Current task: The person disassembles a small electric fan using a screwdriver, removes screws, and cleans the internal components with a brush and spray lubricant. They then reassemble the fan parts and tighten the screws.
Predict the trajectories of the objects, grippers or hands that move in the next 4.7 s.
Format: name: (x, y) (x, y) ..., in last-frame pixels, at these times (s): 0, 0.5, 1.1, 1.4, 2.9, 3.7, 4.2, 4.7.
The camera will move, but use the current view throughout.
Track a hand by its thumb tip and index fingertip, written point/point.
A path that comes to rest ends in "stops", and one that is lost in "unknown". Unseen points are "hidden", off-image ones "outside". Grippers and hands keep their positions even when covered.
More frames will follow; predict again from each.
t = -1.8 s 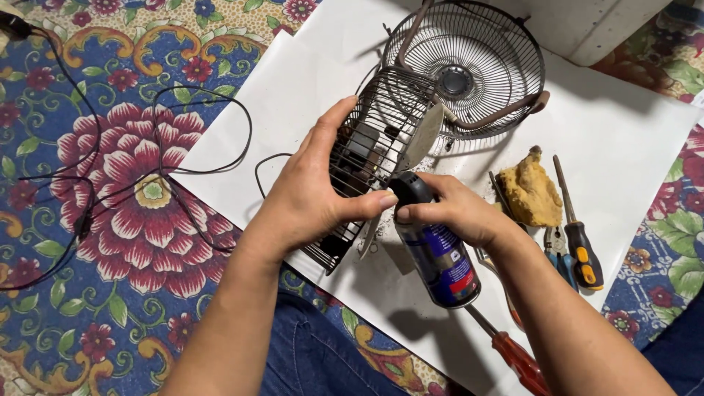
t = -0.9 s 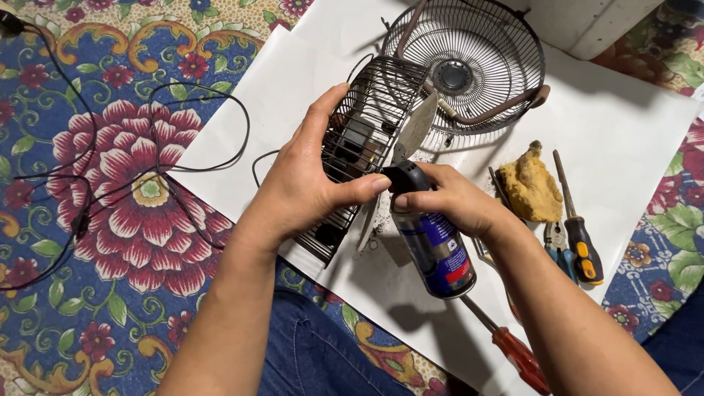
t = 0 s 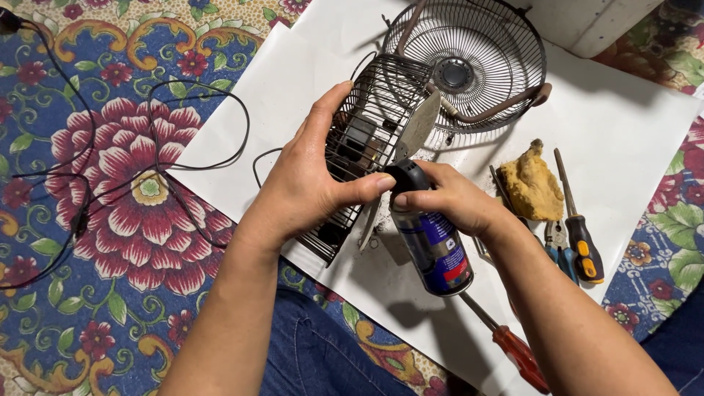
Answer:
small fan body with wire cage, motor and blades: (366, 150) (357, 152) (352, 165) (350, 171) (356, 171) (338, 172) (339, 157) (344, 194)
spray lubricant can: (431, 234) (443, 243) (425, 282) (417, 284) stops
left hand: (393, 190)/(346, 84) (389, 180)/(339, 78) (373, 167)/(325, 81) (371, 171)/(324, 82) (370, 198)/(324, 99) (355, 147)/(318, 73) (325, 133)/(311, 60) (340, 197)/(311, 126)
right hand: (402, 203)/(391, 185) (423, 243)/(432, 198) (402, 321)/(432, 250) (470, 314)/(494, 241) (522, 171)/(530, 171) (515, 240)/(531, 225) (497, 296)/(504, 291) (489, 279)/(501, 276)

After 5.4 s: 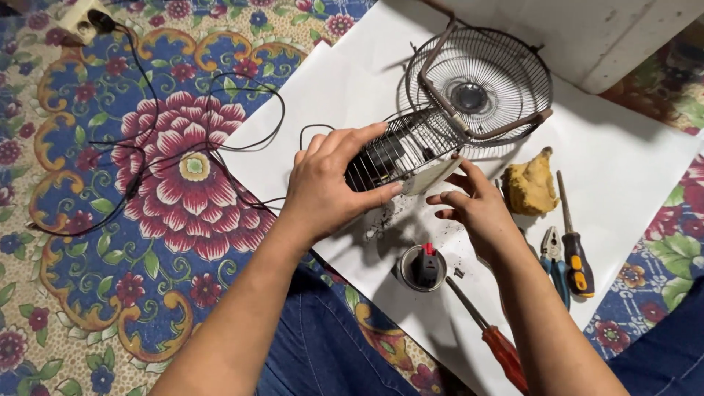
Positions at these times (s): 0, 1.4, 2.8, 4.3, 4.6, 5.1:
small fan body with wire cage, motor and blades: (396, 156) (393, 149) (390, 152) (394, 139) (397, 139) (388, 142)
black and orange screwdriver: (572, 242) (572, 242) (589, 249) (595, 250) (592, 233) (600, 240)
thin black and yellow screwdriver: (530, 244) (530, 244) (530, 244) (516, 227) (475, 221) (475, 221)
left hand: (397, 192)/(382, 127) (397, 181)/(380, 120) (358, 158)/(358, 126) (382, 179)/(361, 173) (379, 181)/(358, 177) (371, 184)/(354, 184)
right hand: (447, 193)/(452, 158) (448, 200)/(456, 166) (580, 288)/(586, 283) (524, 246)/(543, 253) (592, 245)/(615, 244) (602, 257)/(621, 264)

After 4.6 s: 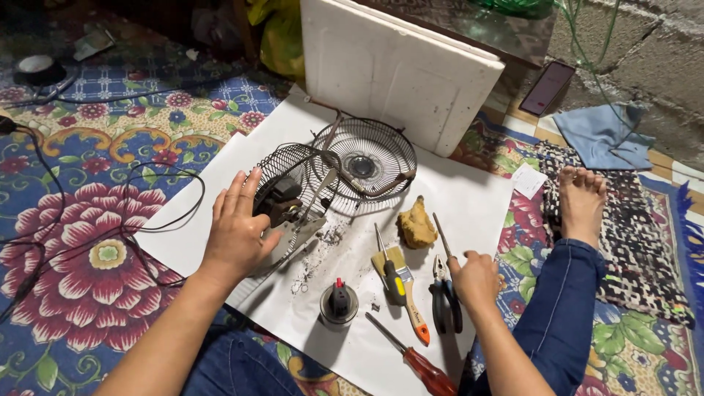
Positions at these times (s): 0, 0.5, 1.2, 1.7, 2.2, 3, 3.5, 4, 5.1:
small fan body with wire cage, motor and blades: (289, 198) (282, 201) (285, 193) (278, 192) stops
black and orange screwdriver: (449, 251) (458, 256) (359, 201) (316, 200) (317, 199) (313, 193) (322, 192) (323, 191) (318, 188)
left hand: (279, 234)/(260, 233) (272, 237)/(258, 239) (274, 239)/(266, 250) (274, 233)/(269, 241) (273, 232)/(269, 240) (275, 231)/(272, 239) (277, 232)/(273, 238) (280, 232)/(275, 241) (278, 230)/(275, 246)
right hand: (451, 260)/(465, 256) (463, 269)/(476, 272) (377, 212)/(374, 194) (333, 203)/(331, 190) (340, 199)/(334, 184) (334, 194)/(329, 181) (353, 192)/(344, 178) (344, 187)/(352, 170) (343, 189)/(345, 172)

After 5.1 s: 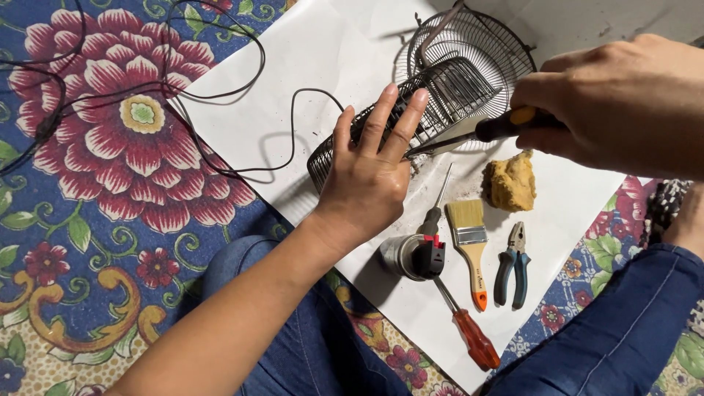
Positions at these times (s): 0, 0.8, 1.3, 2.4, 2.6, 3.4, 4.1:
black and orange screwdriver: (484, 131) (488, 130) (477, 131) (536, 232) (539, 237) stops
red-handled screwdriver: (464, 321) (464, 321) (464, 321) (464, 321) (464, 321) (464, 321) (549, 232)
left hand: (398, 166)/(387, 184) (393, 157)/(379, 176) (394, 165)/(383, 180) (388, 161)/(375, 161) (387, 158)/(373, 159) (391, 164)/(376, 170) (394, 168)/(377, 183)
right hand: (521, 145)/(528, 121) (534, 144)/(537, 118) (525, 138)/(504, 114) (534, 251)/(537, 245) (549, 260)/(543, 250) (489, 350)/(501, 337) (577, 265)/(569, 225)

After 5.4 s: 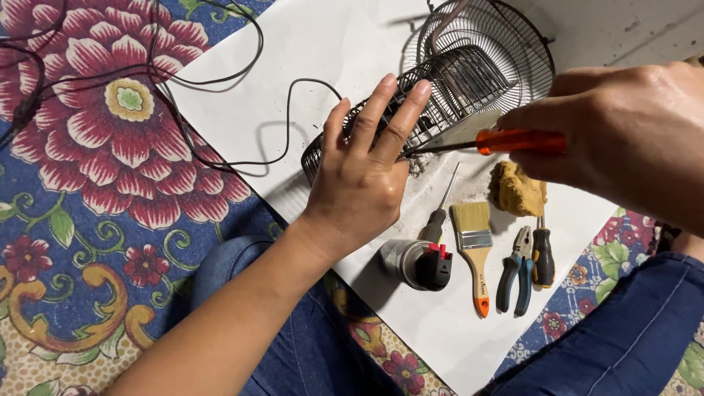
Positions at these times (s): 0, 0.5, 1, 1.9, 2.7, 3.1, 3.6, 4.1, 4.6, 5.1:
small fan body with wire cage, motor and blades: (424, 110) (425, 110) (424, 111) (425, 112) (421, 112) (416, 105) (418, 108) (417, 102) (415, 106) (402, 96)
red-handled screwdriver: (489, 142) (490, 138) (484, 137) (486, 137) (496, 129) (495, 126) (486, 127) (502, 124) (498, 134) (501, 124)
left hand: (396, 164)/(383, 187) (399, 164)/(384, 187) (397, 165)/(384, 188) (400, 166)/(388, 189) (390, 164)/(379, 188) (382, 159)/(373, 182) (384, 157)/(373, 186) (388, 158)/(370, 180) (380, 157)/(366, 188) (381, 151)/(360, 167)
right hand: (524, 166)/(501, 132) (519, 161)/(503, 127) (523, 162)/(501, 131) (521, 160)/(506, 127) (541, 140)/(569, 113) (538, 134)/(545, 103) (543, 132)/(512, 102) (540, 130)/(556, 114) (548, 139)/(520, 107) (535, 127)/(528, 90)

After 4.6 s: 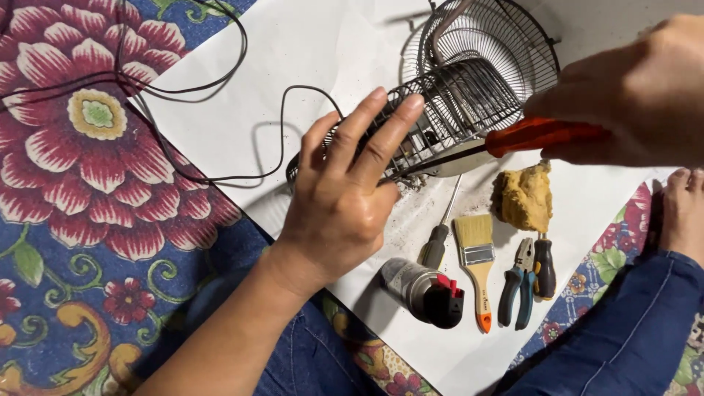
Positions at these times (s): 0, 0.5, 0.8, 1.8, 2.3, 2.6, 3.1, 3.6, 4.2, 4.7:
small fan body with wire cage, motor and blades: (424, 123) (409, 112) (412, 117) (423, 126) (427, 127) (428, 125) (431, 124) (427, 126) stops
red-handled screwdriver: (500, 142) (506, 135) (502, 138) (502, 152) (514, 158) (518, 154) (527, 148) (515, 152) (512, 152) (505, 158)
left hand: (384, 179)/(368, 213) (384, 173)/(361, 190) (374, 177)/(359, 198) (379, 181)/(363, 214) (381, 189)/(363, 219) (381, 186)/(360, 218) (385, 184)/(368, 217) stops
right hand: (561, 155)/(531, 119) (550, 145)/(543, 104) (554, 146)/(521, 114) (546, 164)/(525, 134) (570, 175)/(548, 134) (584, 157)/(561, 129) (594, 151)/(561, 127) (595, 154)/(562, 124) (590, 158)/(555, 121) (575, 160)/(532, 117)

